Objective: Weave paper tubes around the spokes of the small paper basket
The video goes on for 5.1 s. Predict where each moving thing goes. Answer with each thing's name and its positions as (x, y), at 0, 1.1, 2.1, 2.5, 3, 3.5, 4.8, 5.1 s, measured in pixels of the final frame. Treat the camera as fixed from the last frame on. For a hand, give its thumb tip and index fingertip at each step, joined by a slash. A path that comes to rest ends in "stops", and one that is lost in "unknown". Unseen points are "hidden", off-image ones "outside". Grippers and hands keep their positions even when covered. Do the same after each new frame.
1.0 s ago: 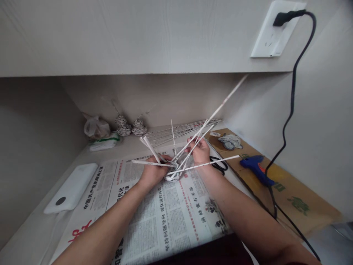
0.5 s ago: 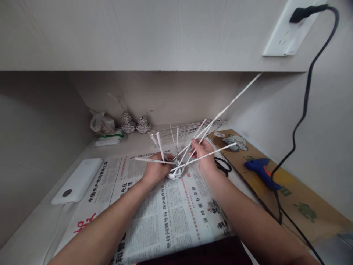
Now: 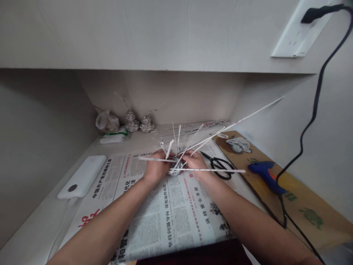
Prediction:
right hand: (180, 154)/(181, 156) (178, 157)/(178, 157) (172, 158)/(176, 154) (174, 157)/(175, 156) (181, 151)/(182, 155) (180, 151)/(179, 152) (174, 158)/(180, 155) (175, 157)/(181, 156)

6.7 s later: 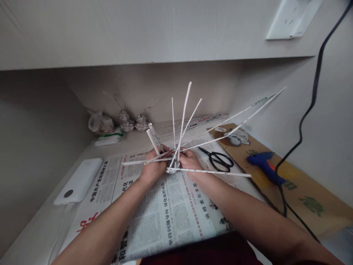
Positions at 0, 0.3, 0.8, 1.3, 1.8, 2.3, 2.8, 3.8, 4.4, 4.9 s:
left hand: (170, 153)/(169, 155) (172, 155)/(171, 155) (165, 155)/(169, 150) (167, 156)/(170, 154) (160, 156)/(162, 156) (162, 159)/(163, 159) (160, 158)/(164, 157) (164, 170)/(168, 162) (168, 163)/(166, 163) (167, 160)/(169, 155)
right hand: (172, 153)/(175, 153) (171, 152)/(175, 154) (176, 147)/(175, 149) (178, 148)/(179, 155) (168, 155)/(170, 158) (166, 160)/(173, 158) (168, 158)/(168, 158) (169, 157)/(170, 159) (170, 158)/(170, 159) (170, 154)/(172, 156)

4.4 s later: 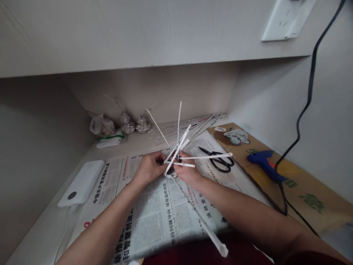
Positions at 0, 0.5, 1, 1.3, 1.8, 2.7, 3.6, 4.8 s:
small woven paper basket with tube spokes: (171, 169) (172, 170) (172, 168) (175, 168) (179, 169) (179, 171) (174, 168) (173, 169)
left hand: (169, 163)/(167, 163) (168, 160)/(170, 156) (168, 161)/(169, 159) (170, 160)/(170, 161) (172, 162)/(173, 163) (174, 163)/(172, 163) (167, 162)/(169, 161) (169, 160)/(173, 157)
right hand: (171, 158)/(170, 159) (171, 155)/(173, 156) (172, 154)/(174, 155) (177, 150)/(178, 146) (187, 138)/(191, 134) (194, 134)/(199, 133) (175, 154)/(174, 155) (174, 158)/(173, 158)

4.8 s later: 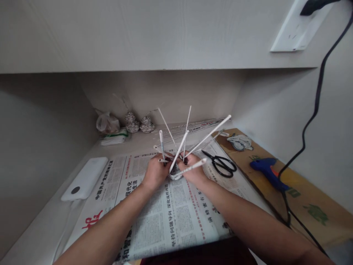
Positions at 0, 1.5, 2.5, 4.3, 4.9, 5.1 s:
left hand: (172, 161)/(176, 158) (174, 159)/(176, 160) (167, 172)/(173, 162) (170, 165)/(169, 162) (175, 163)/(172, 164) (176, 162)/(172, 163)
right hand: (177, 159)/(176, 160) (177, 161)/(175, 155) (176, 162)/(174, 158) (179, 162)/(176, 156) (178, 154)/(179, 155) (185, 146)/(184, 148)

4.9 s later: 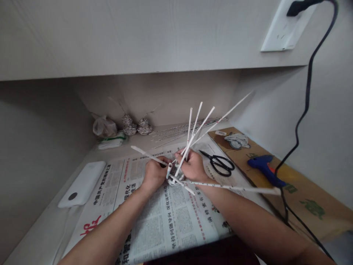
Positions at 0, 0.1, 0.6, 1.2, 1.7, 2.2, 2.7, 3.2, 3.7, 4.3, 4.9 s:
left hand: (173, 164)/(171, 165) (174, 163)/(171, 165) (174, 162)/(171, 164) (169, 161)/(169, 161) (169, 162)/(172, 162) (169, 161)/(171, 157) (169, 158)/(169, 162) (169, 159)/(168, 162) (171, 163)/(173, 164) (172, 162)/(173, 161) (171, 163)/(171, 165)
right hand: (176, 155)/(177, 156) (182, 147)/(182, 149) (185, 146)/(186, 145) (173, 158)/(175, 160) (175, 160)/(175, 156) (175, 164)/(172, 160) (175, 164)/(174, 162) (174, 164)/(171, 157) (174, 165)/(172, 156) stops

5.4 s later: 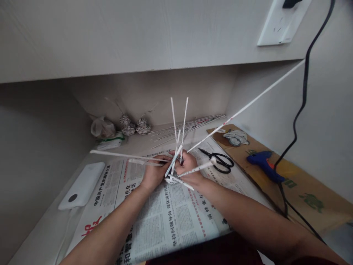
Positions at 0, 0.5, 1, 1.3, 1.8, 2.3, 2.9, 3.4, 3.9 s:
left hand: (173, 160)/(174, 161) (170, 162)/(170, 163) (171, 166)/(173, 166) (171, 162)/(171, 163) (169, 161)/(172, 163) stops
right hand: (175, 161)/(170, 155) (178, 154)/(179, 144) unknown

